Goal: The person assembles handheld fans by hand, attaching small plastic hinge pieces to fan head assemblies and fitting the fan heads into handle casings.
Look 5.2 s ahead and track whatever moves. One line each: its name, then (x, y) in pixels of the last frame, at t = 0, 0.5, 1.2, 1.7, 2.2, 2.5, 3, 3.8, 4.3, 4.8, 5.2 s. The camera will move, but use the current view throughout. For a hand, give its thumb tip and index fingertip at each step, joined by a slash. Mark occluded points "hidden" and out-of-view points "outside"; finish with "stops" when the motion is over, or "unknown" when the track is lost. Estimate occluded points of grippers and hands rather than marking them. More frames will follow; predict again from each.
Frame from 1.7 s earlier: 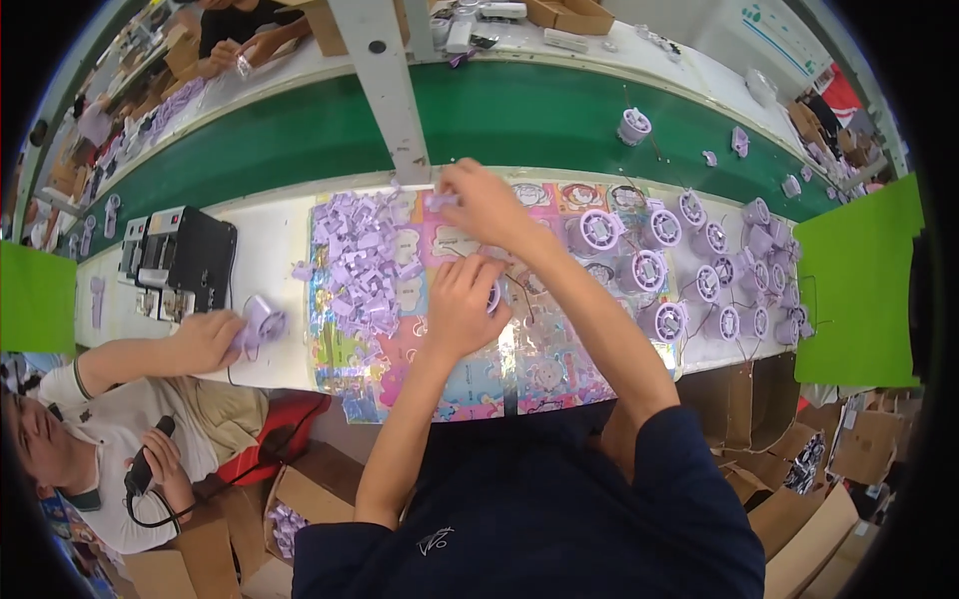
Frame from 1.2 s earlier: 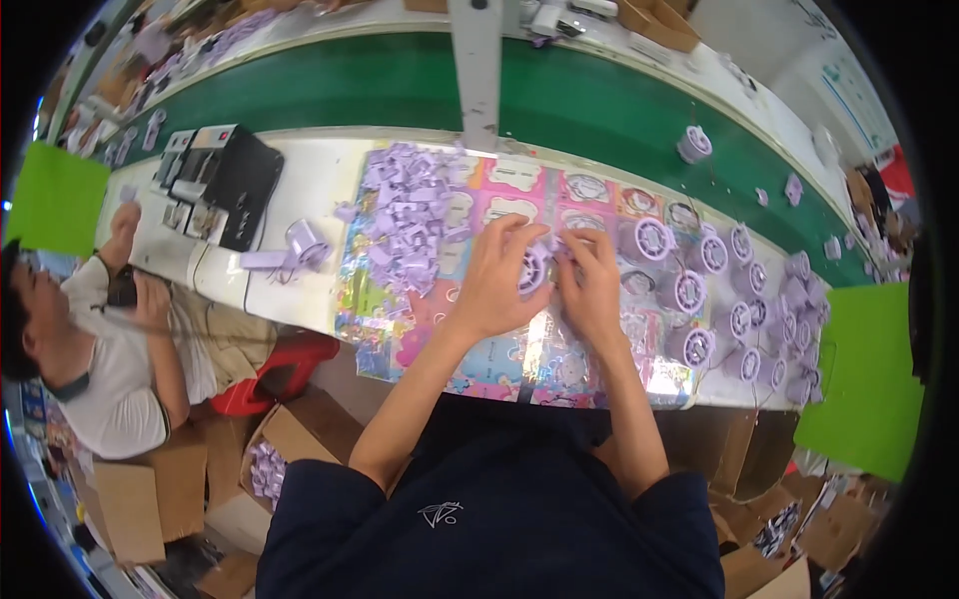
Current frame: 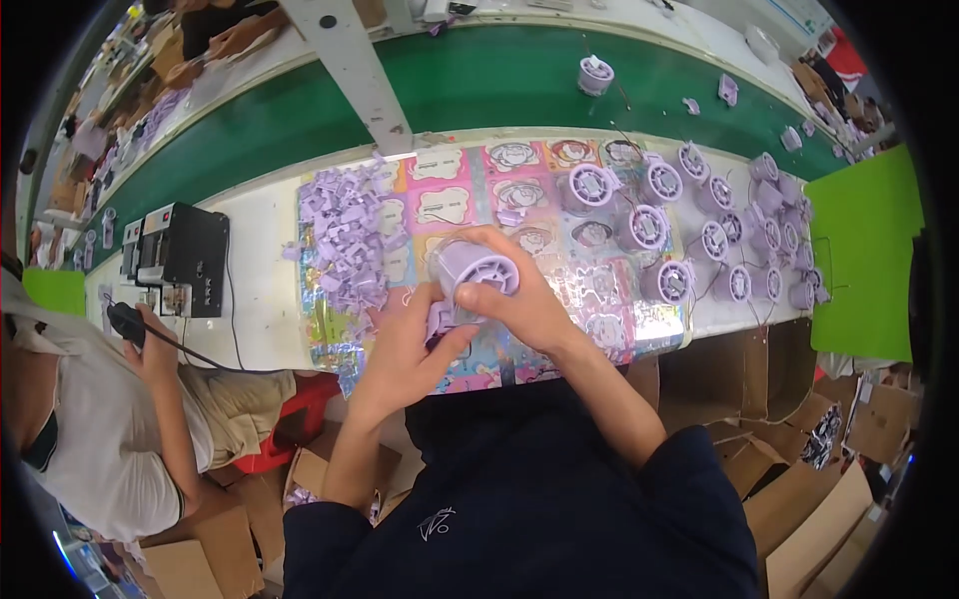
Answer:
purple fan head with wires: hidden (466, 255) (466, 255) (466, 255) (466, 255) (466, 255) (466, 255) (469, 257) (475, 294) (477, 322) (501, 317)
small purple hinge piece: (511, 216) (511, 216) (511, 216) (511, 216) (511, 216) (511, 216) (511, 216) (485, 232) (492, 260) (492, 289) (517, 278)
purple fan head: (479, 276) (565, 276) (829, 386) hidden hidden hidden hidden hidden hidden hidden hidden
purple handle casing with battery: (441, 316) (493, 317) (516, 339) (520, 330) (529, 329) (508, 344) (255, 278) (264, 261) stops
left hand: (468, 332)/(452, 302) (518, 336)/(500, 296) (507, 299)/(503, 291) (522, 303)/(519, 298) (537, 302)/(536, 293) (509, 314)/(510, 299) (248, 248)/(249, 243) (490, 267)/(460, 218) (498, 295)/(469, 263) (478, 293)/(479, 286) (502, 281)/(505, 279)
right hand: (455, 291)/(450, 243) (539, 292)/(542, 246) (831, 394)/(826, 386) (821, 294)/(817, 286) (838, 341)/(834, 333) (843, 376)/(841, 374) (571, 254)/(572, 229) (501, 243)/(490, 220) (495, 266)/(502, 248) (494, 300)/(489, 282) (518, 291)/(514, 272)

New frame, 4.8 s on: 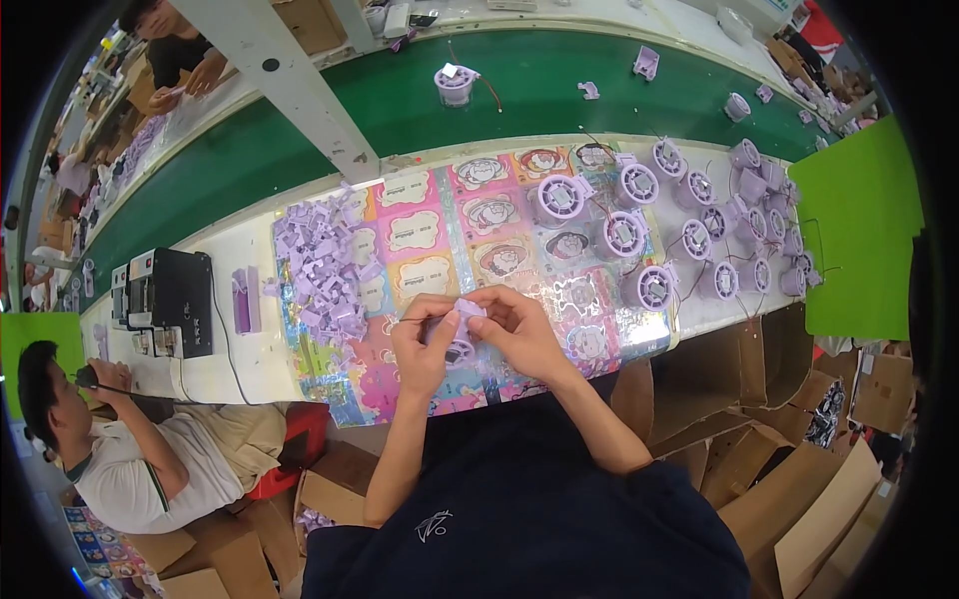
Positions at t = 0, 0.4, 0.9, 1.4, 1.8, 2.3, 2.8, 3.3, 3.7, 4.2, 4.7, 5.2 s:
purple fan head with wires: (456, 344) (478, 338) (530, 306) (533, 298) (547, 292) (572, 264) stops
small purple hinge piece: (468, 310) (491, 298) (546, 270) (527, 260) (549, 238) stops
purple fan head with wires: (454, 84) (454, 84) (437, 87) (455, 117) (442, 306) (448, 336) (442, 312) (437, 312) (438, 312) (436, 341) (446, 363) (554, 342)
small purple hinge piece: hidden hidden hidden hidden hidden (382, 259) (484, 265) (474, 293) (461, 300) (447, 311) (467, 336) (589, 329)
left hand: (454, 315)/(455, 308) (476, 302)/(480, 299) (448, 102)/(435, 65) (474, 130)/(459, 103) (456, 316)/(442, 283) (457, 347)/(442, 314) (452, 320)/(436, 285) (449, 324)/(439, 286) (451, 323)/(439, 286) (446, 337)/(427, 304) (453, 338)/(450, 334) (516, 311)/(515, 292)
right hand: (471, 321)/(464, 303) (493, 310)/(489, 291) (556, 269)/(554, 259) (517, 318)/(535, 272) (529, 279)/(529, 255) (388, 269)/(381, 256) (483, 277)/(485, 263) (477, 312)/(472, 285) (468, 311)/(449, 286) (456, 317)/(447, 291) (470, 343)/(465, 322) (597, 328)/(594, 316)

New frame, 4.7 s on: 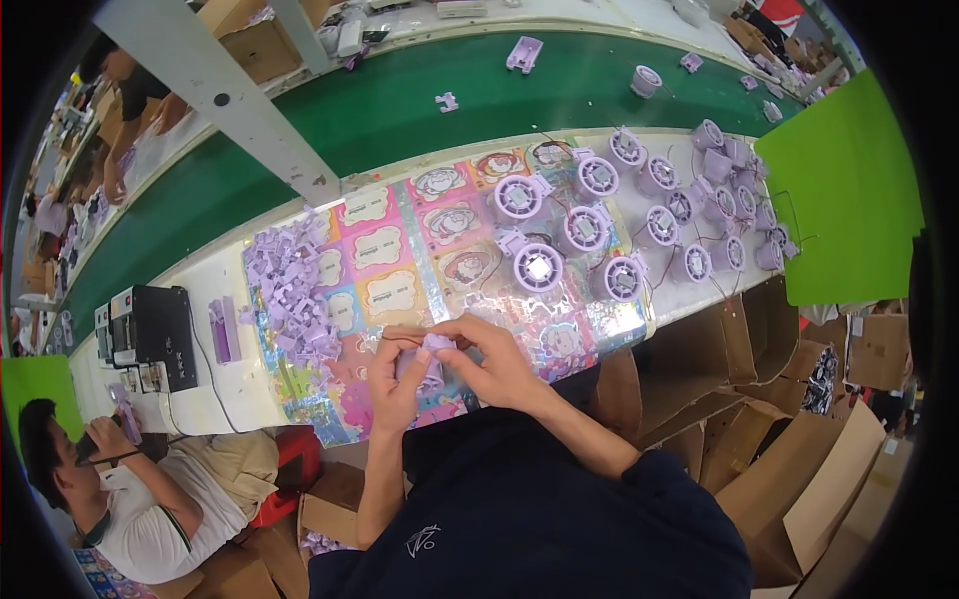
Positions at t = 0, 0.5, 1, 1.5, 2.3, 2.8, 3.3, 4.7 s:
purple fan head with wires: (421, 374) (529, 342) (552, 302) (555, 300) (554, 302) (550, 313) (549, 315) (559, 338)
small purple hinge piece: (437, 346) (561, 326) (581, 289) (583, 286) (582, 286) (580, 292) (578, 293) (520, 340)
small purple hinge piece: (445, 102) (445, 102) (433, 95) (454, 134) (479, 158) hidden hidden hidden
purple handle casing: (524, 54) (524, 54) (524, 54) (524, 54) (524, 54) (524, 54) (482, 52) (468, 336)
left hand: (424, 350)/(422, 346) (483, 316)/(481, 297) (442, 132)/(439, 99) (439, 145)/(437, 136) (480, 167)/(481, 161) (458, 101)/(471, 72) (448, 94)/(453, 81) (455, 348)/(463, 308)
right hand: (441, 353)/(435, 332) (568, 324)/(565, 313) (587, 312)/(590, 292) (588, 324)/(606, 307) (542, 321)/(560, 297) (523, 328)/(559, 308) (531, 325)/(558, 311) (534, 359)/(556, 307)

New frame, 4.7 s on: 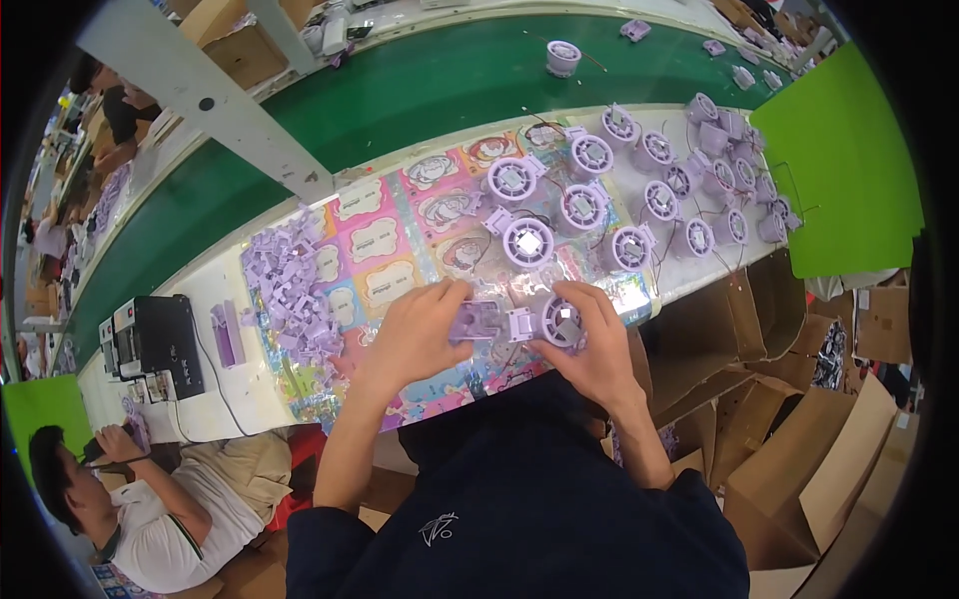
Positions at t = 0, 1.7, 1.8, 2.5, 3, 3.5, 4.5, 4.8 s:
purple fan head with wires: (563, 320) (498, 229) (459, 147) (384, 104) (348, 87) stops
small purple hinge piece: (523, 323) (458, 245) (422, 162) (367, 126) (341, 111) stops
purple handle casing: (468, 320) (430, 256) (396, 170) (353, 142) (334, 131) stops
purple fan head with wires: (562, 58) (562, 58) (562, 58) (562, 58) (489, 52) (386, 249) (338, 382) (335, 340)
left hand: (459, 335)/(464, 294) (468, 272)/(461, 245) (420, 178)/(411, 158) (394, 56)/(391, 30) (505, 89)/(504, 72) (426, 264)/(417, 227) (362, 370)/(348, 352) (366, 327)/(354, 307)
right hand: (539, 343)/(558, 288) (554, 305)/(573, 270) (541, 304)/(549, 285) (529, 318)/(532, 312) (532, 319)/(535, 311) (537, 311)/(538, 306) (346, 324)/(328, 290) (345, 272)/(342, 261)

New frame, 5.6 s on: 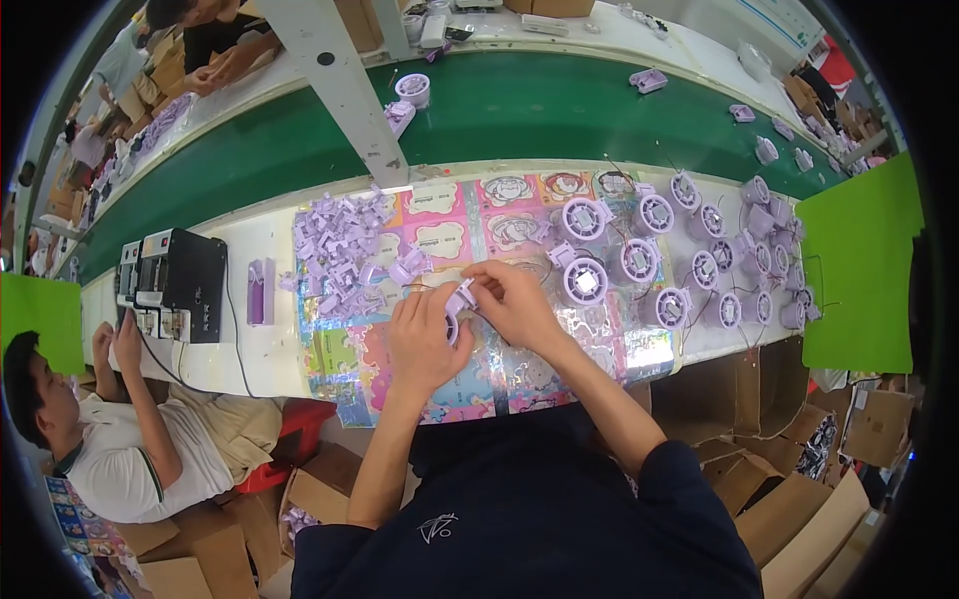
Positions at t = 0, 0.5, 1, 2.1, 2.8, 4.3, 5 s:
purple fan head with wires: (445, 319) (442, 329) (446, 337) (447, 343) (457, 387) (757, 253) hidden
small purple hinge piece: (466, 288) (479, 279) hidden (458, 310) (478, 366) hidden hidden
left hand: (463, 322)/(454, 284) (462, 327)/(448, 286) (465, 333)/(452, 293) (463, 333)/(452, 311) (460, 368)/(461, 361) (291, 339)/(282, 338) (293, 365)/(289, 359)
right hand: (473, 289)/(472, 276) (480, 290)/(477, 272) (494, 290)/(482, 267) (459, 315)/(461, 303) (480, 377)/(478, 357) (745, 218)/(750, 214) (513, 367)/(511, 362)

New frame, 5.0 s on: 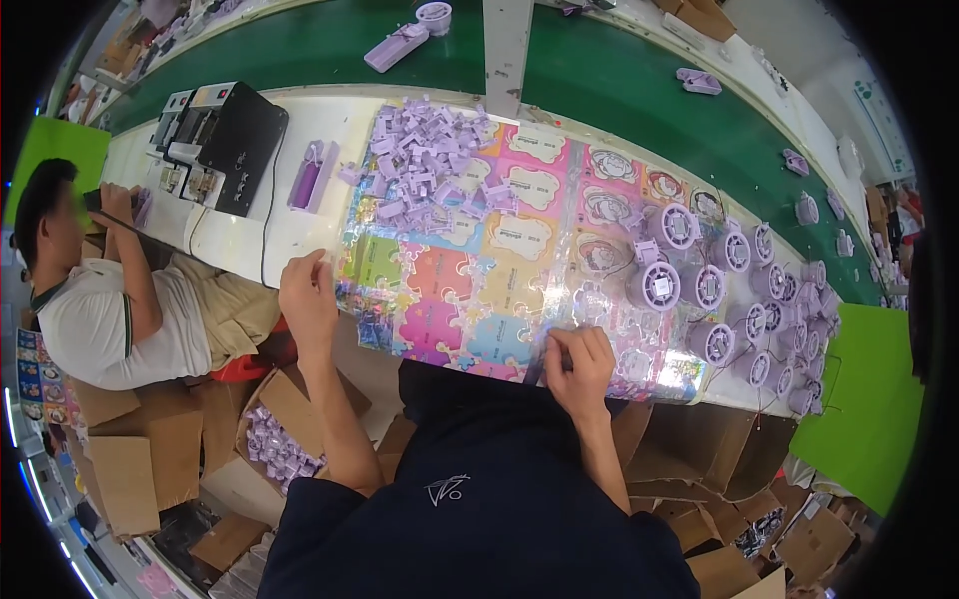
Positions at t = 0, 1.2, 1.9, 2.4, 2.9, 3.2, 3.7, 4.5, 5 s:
purple fan head with wires: (661, 285) (661, 285) (661, 285) (661, 285) (661, 285) (661, 285) (661, 285) (653, 306) (675, 347)
small purple hinge piece: (647, 252) (647, 252) (647, 252) (647, 252) (647, 252) (647, 252) (647, 252) (638, 277) (649, 319)
purple handle casing: (698, 81) (698, 81) (698, 81) (698, 81) (698, 81) (698, 81) (666, 70) (625, 252) (617, 308)
left hand: (322, 263)/(319, 255) (296, 243)/(292, 239) (147, 123)/(142, 118) (379, 43)/(378, 38) (496, 62)/(496, 65) (617, 75)/(630, 59) (625, 75)/(642, 48) (543, 280)/(572, 223) (570, 293)/(606, 273)
right hand: (554, 341)/(555, 336) (554, 338)/(557, 334) (554, 339)/(557, 335) (550, 335)/(552, 332) (538, 342)/(545, 337) (534, 344)/(543, 338) (523, 346)/(537, 342) (622, 313)/(654, 288) (641, 354)/(677, 316)

